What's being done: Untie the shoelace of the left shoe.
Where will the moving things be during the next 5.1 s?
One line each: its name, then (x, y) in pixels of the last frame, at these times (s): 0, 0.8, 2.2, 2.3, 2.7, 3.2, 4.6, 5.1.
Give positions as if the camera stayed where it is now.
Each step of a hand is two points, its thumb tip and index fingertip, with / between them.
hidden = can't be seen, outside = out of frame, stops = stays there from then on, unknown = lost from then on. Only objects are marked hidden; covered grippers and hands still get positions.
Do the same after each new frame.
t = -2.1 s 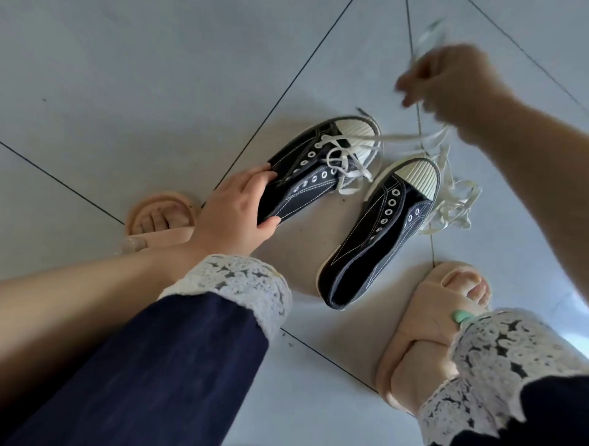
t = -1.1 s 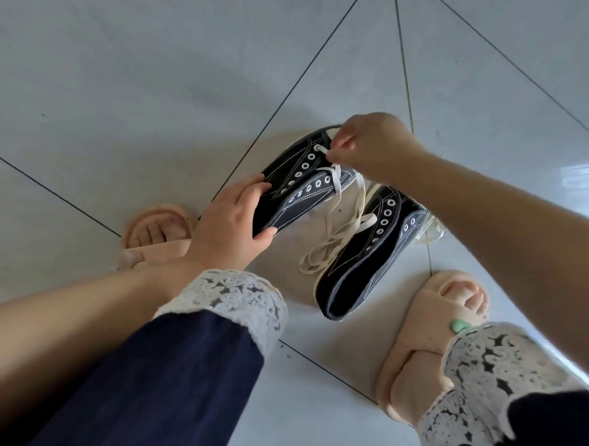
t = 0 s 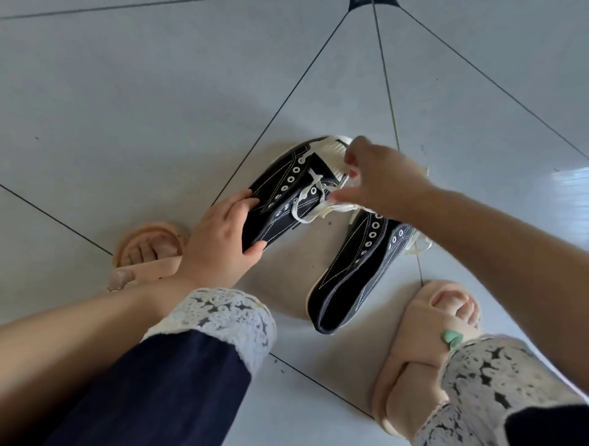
off-white shoelace: (322, 198) (325, 185) (327, 187) (326, 191) (352, 177) (323, 183) (349, 165) (329, 184)
right hand: (327, 193)/(347, 164) (297, 159)/(311, 123) (320, 177)/(331, 149) (326, 161)/(328, 150) (385, 134)/(385, 133) (333, 165)/(322, 154) (427, 95)/(409, 91) (334, 162)/(325, 141)

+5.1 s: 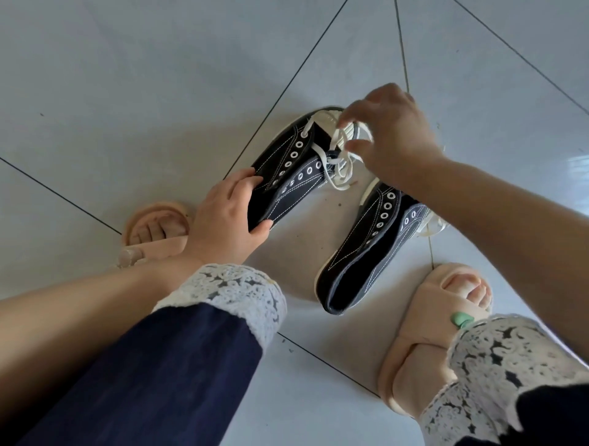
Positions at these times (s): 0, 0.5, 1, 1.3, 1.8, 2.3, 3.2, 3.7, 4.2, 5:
black canvas sneaker: (291, 171) (291, 169) (290, 170) (291, 173) (281, 185) (281, 180) (290, 185) (294, 182) (283, 189) (287, 188)
off-white shoelace: (340, 163) (369, 140) (385, 131) (360, 151) (337, 163) (337, 160) (359, 156) (354, 162) (358, 152) (378, 150)
left hand: (264, 222)/(255, 182) (264, 223)/(255, 183) (264, 223)/(253, 184) (284, 196)/(265, 160) (322, 143)/(315, 139) (281, 133)/(292, 125) (286, 153)/(287, 157) (290, 145)/(290, 147) (276, 163)/(276, 163) (299, 177)/(303, 160)
right hand: (346, 139)/(337, 116) (452, 50)/(431, 45) (552, 39)/(534, 29) (399, 134)/(395, 121) (342, 156)/(346, 144) (360, 149)/(349, 145) (362, 105)/(362, 72) (342, 103)/(342, 106) (357, 131)/(354, 115) (384, 112)/(388, 116)

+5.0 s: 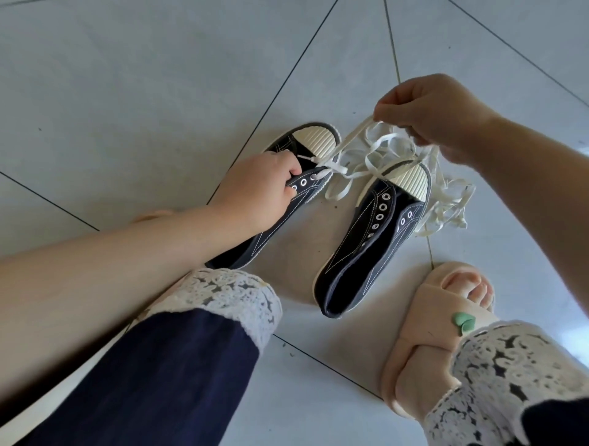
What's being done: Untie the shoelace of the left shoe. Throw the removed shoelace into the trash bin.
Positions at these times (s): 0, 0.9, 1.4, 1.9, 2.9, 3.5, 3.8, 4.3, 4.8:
black canvas sneaker: (281, 193) (281, 195) (278, 196) (276, 198) (298, 180) (295, 179) (289, 165) (296, 168) (288, 179)
off-white shoelace: (370, 152) (337, 169) (384, 138) (382, 140) (347, 148) (386, 129) (405, 141) (412, 145) hidden
off-white shoelace: (448, 202) (448, 202) (448, 202) (448, 202) (448, 202) (448, 202) (448, 202) (472, 182) hidden
left hand: (292, 182)/(297, 165) (289, 185)/(295, 170) (286, 184)/(290, 173) (288, 185)/(288, 173) (303, 183)/(311, 175) (290, 179)/(300, 170) (296, 141)/(295, 129) (309, 143)/(304, 122) unknown
right hand: (375, 113)/(378, 117) (324, 153)/(319, 133) (436, 73)/(431, 74) (319, 163)/(318, 155) (367, 112)/(354, 109) (395, 120)/(392, 118) (457, 154)/(458, 152) (472, 173)/(459, 167) unknown

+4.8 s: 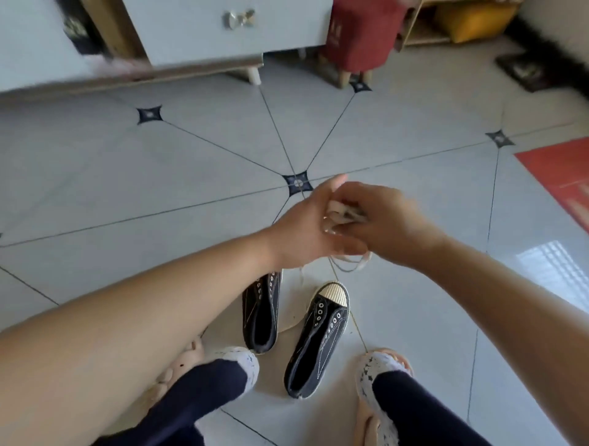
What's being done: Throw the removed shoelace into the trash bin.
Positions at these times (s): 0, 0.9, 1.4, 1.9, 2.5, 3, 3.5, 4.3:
off-white shoelace: (344, 225) (166, 157) outside hidden hidden hidden hidden hidden
left hand: (361, 248)/(351, 177) (118, 76)/(121, 67) outside unknown
right hand: (332, 224)/(327, 211) (249, 234)/(237, 253) outside unknown

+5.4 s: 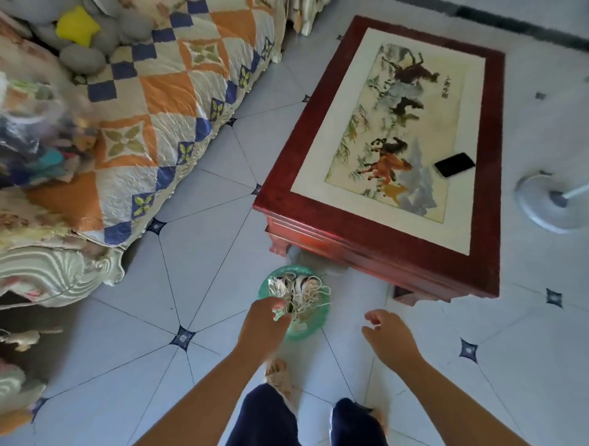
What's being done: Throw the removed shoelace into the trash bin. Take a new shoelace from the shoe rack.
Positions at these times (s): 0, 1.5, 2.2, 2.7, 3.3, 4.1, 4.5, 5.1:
left hand: (287, 307)/(286, 295) outside unknown
right hand: (363, 326)/(363, 313) outside unknown

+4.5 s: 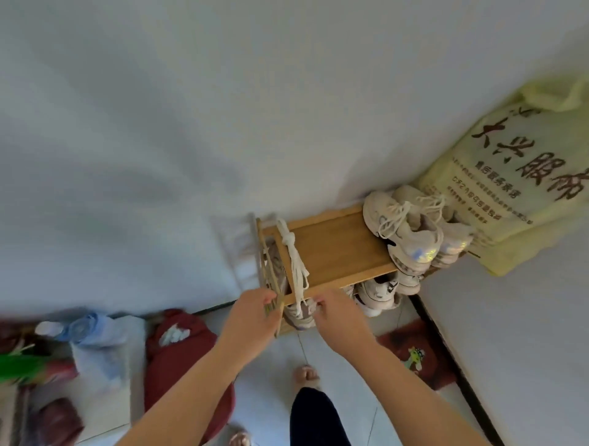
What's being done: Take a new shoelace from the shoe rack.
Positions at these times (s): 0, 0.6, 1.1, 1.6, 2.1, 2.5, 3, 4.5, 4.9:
bundled white shoelaces: (294, 260) (292, 255) (273, 255) outside hidden hidden hidden hidden hidden
left hand: (278, 303)/(281, 293) (276, 276)/(270, 267) (266, 252)/(258, 247) outside unknown
right hand: (319, 306)/(311, 304) (290, 249)/(293, 249) (274, 261)/(273, 256) outside unknown

